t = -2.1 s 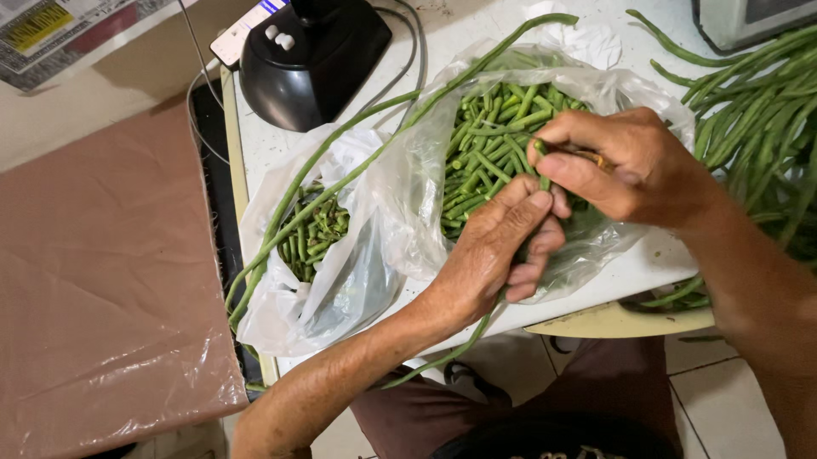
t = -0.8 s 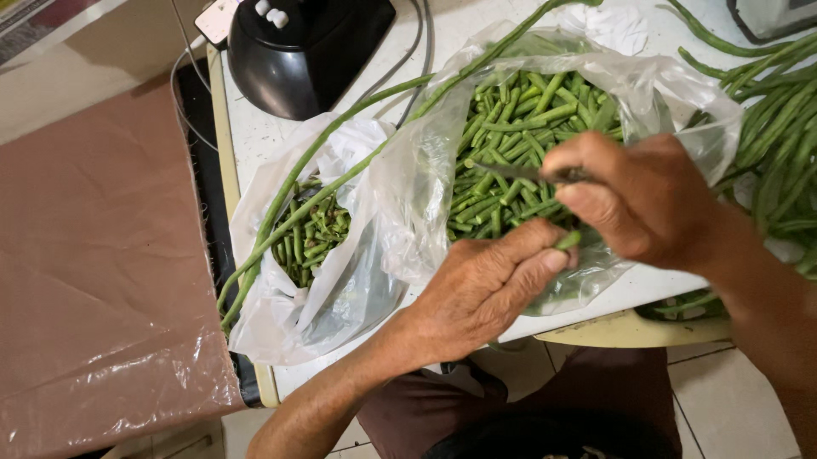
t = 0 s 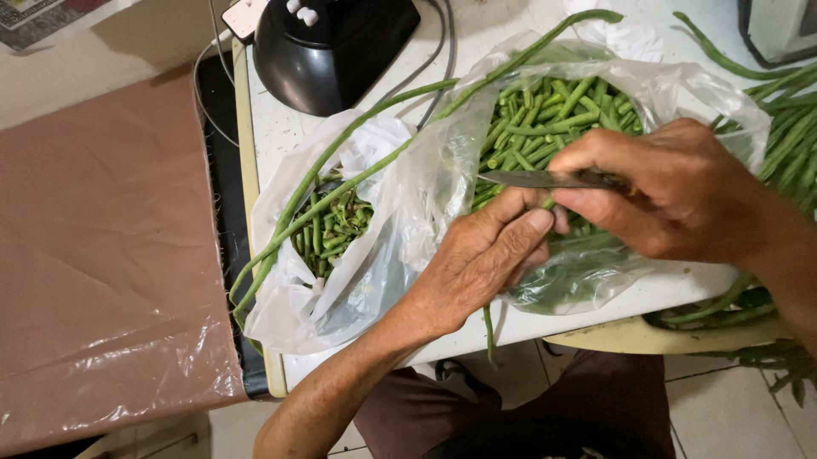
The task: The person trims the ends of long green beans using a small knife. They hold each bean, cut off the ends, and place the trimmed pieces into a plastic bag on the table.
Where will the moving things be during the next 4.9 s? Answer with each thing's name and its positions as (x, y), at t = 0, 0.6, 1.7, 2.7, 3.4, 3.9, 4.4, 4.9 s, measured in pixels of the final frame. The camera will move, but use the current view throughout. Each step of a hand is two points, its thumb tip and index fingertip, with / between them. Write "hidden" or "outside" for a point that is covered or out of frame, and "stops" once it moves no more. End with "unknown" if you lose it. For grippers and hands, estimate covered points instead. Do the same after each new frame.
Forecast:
small knife with orange handle: (587, 181) (565, 215) (610, 174) (550, 233) (581, 213) (557, 226) (590, 189) (665, 142)
long green bean: (517, 255) (505, 250) (527, 235) (520, 265) (527, 255) (534, 229) (525, 240) (548, 222)
left hand: (539, 213)/(558, 224) (520, 207)/(544, 223) (530, 222)/(549, 242) (554, 239)/(568, 243) (540, 232)/(557, 252) (533, 226)/(552, 240) (533, 221)/(551, 235) (540, 224)/(561, 247)
right hand: (578, 192)/(576, 188) (576, 236)/(556, 189) (589, 191)/(575, 182) (563, 247)/(560, 210) (585, 221)/(571, 208) (572, 252)/(552, 197) (596, 210)/(568, 139) (623, 171)/(618, 168)

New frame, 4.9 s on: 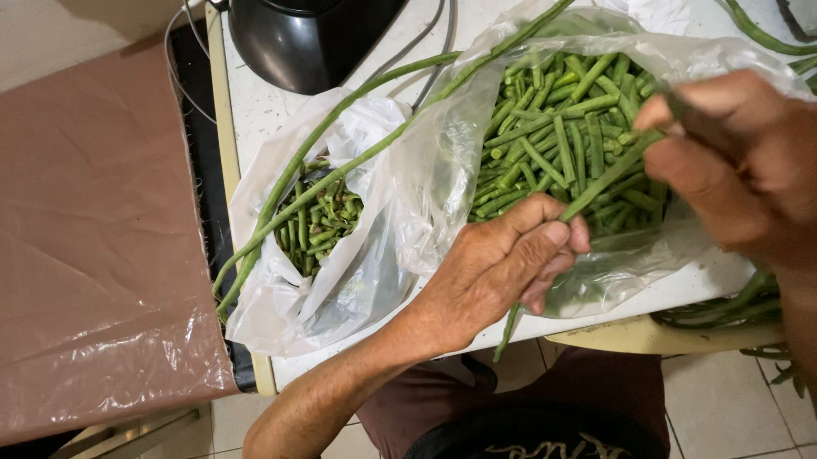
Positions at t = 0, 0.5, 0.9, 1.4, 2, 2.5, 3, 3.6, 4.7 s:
small knife with orange handle: (702, 128) (578, 222) (603, 192) (685, 144) (563, 223) (599, 196) (676, 152) (570, 229) (647, 179)
long green bean: (562, 219) (556, 220) (557, 236) (564, 216) (550, 217) (549, 223) (558, 214) (559, 219) (557, 205)
left hand: (554, 227)/(576, 250) (563, 238)/(585, 233) (561, 230)/(576, 236) (556, 230)/(575, 245) (559, 230)/(579, 240) (545, 230)/(563, 241) (548, 221)/(575, 246) (564, 246)/(572, 259) (547, 216)/(570, 242)
right hand: (649, 161)/(643, 157) (590, 244)/(583, 190) (620, 217)/(591, 137) (646, 163)/(641, 143) (571, 241)/(570, 186) (601, 219)/(573, 157) (651, 170)/(640, 110) (588, 250)/(584, 199) (621, 194)/(607, 135)

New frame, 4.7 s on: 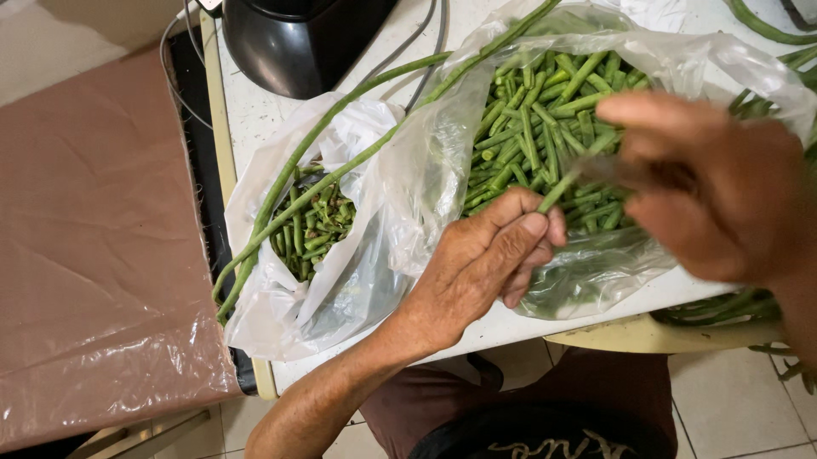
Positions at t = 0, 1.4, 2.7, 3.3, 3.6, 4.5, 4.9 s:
small knife with orange handle: (638, 175) (609, 172) (562, 203) (584, 188) (570, 206) (589, 239) (659, 185)
long green bean: (546, 204) (571, 190) (558, 195) (543, 198) (550, 203) (535, 188) (534, 158)
left hand: (536, 215)/(561, 241) (558, 209)/(576, 231) (566, 217)/(567, 239) (538, 216)/(547, 227) (542, 212)/(552, 250) (519, 208)/(530, 238) (497, 186)/(519, 216)
right hand: (612, 191)/(598, 132) (595, 178)/(587, 167) (567, 222)/(571, 183) (588, 215)/(563, 149) (567, 214)/(559, 200) (611, 250)/(608, 190) (653, 199)/(634, 126)

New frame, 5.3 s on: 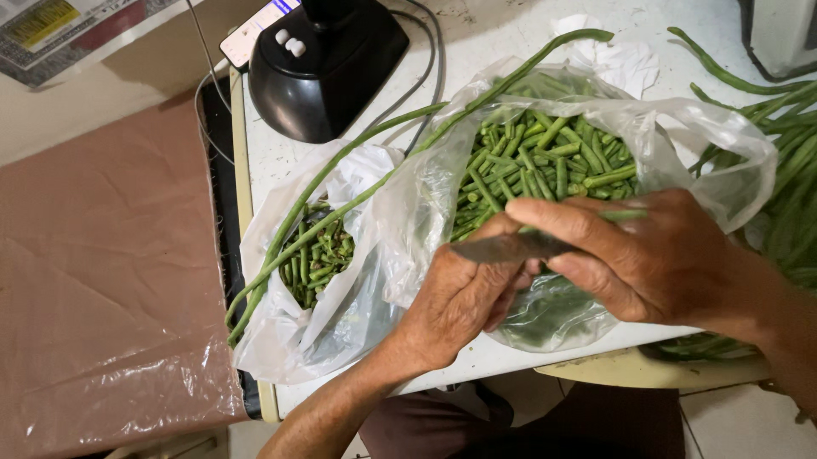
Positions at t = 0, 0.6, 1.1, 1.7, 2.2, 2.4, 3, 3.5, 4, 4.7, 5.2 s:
small knife with orange handle: (536, 245) (566, 180) (702, 103) outside outside outside outside outside (793, 30) (800, 10) (761, 22)
long green bean: (534, 227) (546, 261) hidden hidden hidden hidden hidden hidden hidden hidden hidden
long green bean: (402, 163) (402, 163) (402, 163) (402, 163) (379, 153) (372, 155) (283, 245) (408, 175) (384, 256) (338, 214) (372, 173)
large clear plastic bag of cut beans: (555, 201) (555, 201) (555, 201) (555, 201) (555, 201) (555, 201) (555, 201) (566, 180) (580, 184) (592, 177) (595, 184)
left hand: (509, 250)/(532, 265) (522, 268)/(523, 259) (332, 276)/(308, 283) (399, 106)/(396, 103) (515, 37)/(502, 30) (500, 11)/(483, 10) outside (415, 192)/(411, 171) (486, 199)/(488, 195) (472, 97)/(478, 84) (482, 104)/(488, 89)
right hand: (562, 267)/(536, 210) (591, 197)/(562, 143) (678, 136)/(671, 74) outside outside outside (615, 189)/(630, 85) outside (800, 37)/outside (794, 25)/outside (773, 40)/outside

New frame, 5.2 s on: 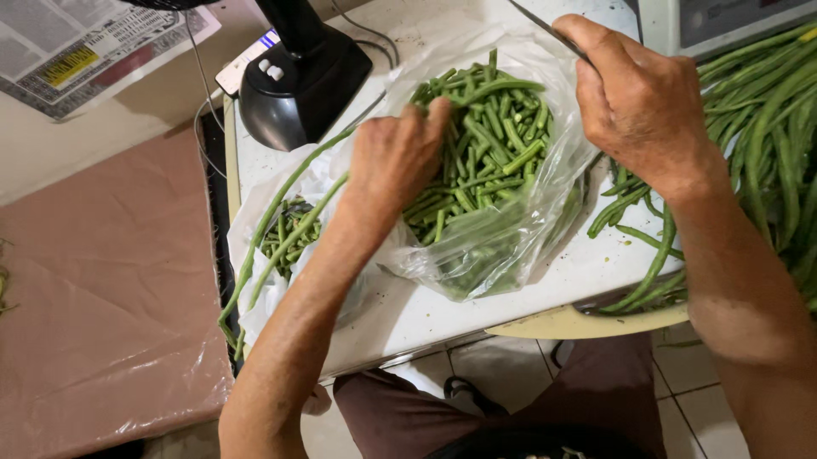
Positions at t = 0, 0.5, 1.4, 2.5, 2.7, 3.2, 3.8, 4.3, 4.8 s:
small knife with orange handle: (574, 48) (523, 124) (442, 243) (282, 190) (328, 147) (480, 79) (509, 152) (518, 136) (587, 98)
long green bean: (345, 179) (366, 192) (384, 333) (342, 401) (253, 456) (434, 199) (441, 167) (466, 214) (403, 230)
large clear plastic bag of cut beans: (485, 159) (469, 157) stops
left hand: (426, 122)/(429, 111) (375, 196)/(374, 185) (377, 262)/(409, 273) (333, 420)/(359, 415) outside/(277, 428) (425, 226)/(419, 220) (437, 169)/(448, 189) (457, 173)/(482, 184) (395, 176)/(423, 190)
right hand: (590, 60)/(575, 29) (584, 96)/(564, 60) (445, 246)/(411, 215) (285, 213)/(265, 175) (320, 163)/(311, 154) (490, 95)/(473, 93) (492, 163)/(482, 133) (495, 144)/(482, 124) (575, 92)/(559, 70)

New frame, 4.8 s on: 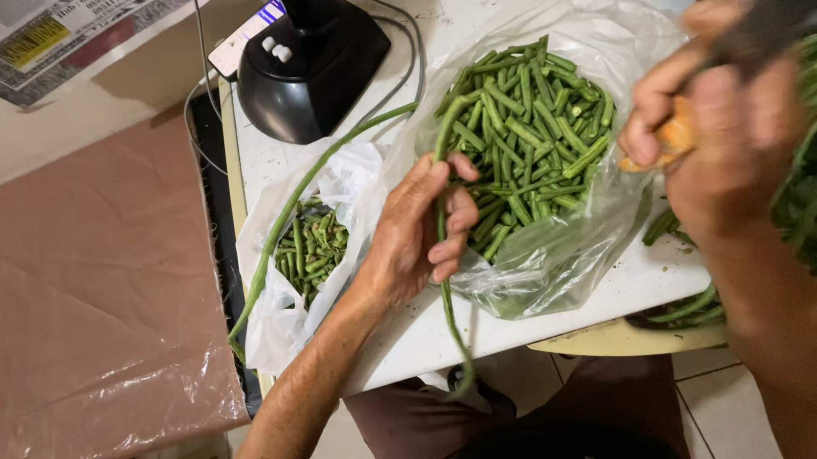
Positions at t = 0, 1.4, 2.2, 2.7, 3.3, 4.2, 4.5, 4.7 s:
small knife with orange handle: (715, 77) (511, 195) (519, 192) (529, 187) (541, 181) (517, 192) (526, 196) (523, 190)
long green bean: (442, 229) (457, 239) (489, 226) (471, 248) (463, 251) (451, 273) (451, 279) (454, 291)
left hand: (435, 166)/(468, 182) (481, 182)/(495, 206) (520, 221)/(533, 215) (514, 209)/(519, 203) (507, 210)/(501, 226) (487, 198)/(506, 224) (498, 208)/(514, 231) (512, 224)/(523, 228)
right hand: (704, 68)/(675, 34) (540, 199)/(510, 160) (537, 203)/(527, 174) (520, 96)/(515, 82) (542, 200)/(527, 171) (525, 213)/(510, 160) (532, 207)/(523, 171) (534, 190)/(532, 175)

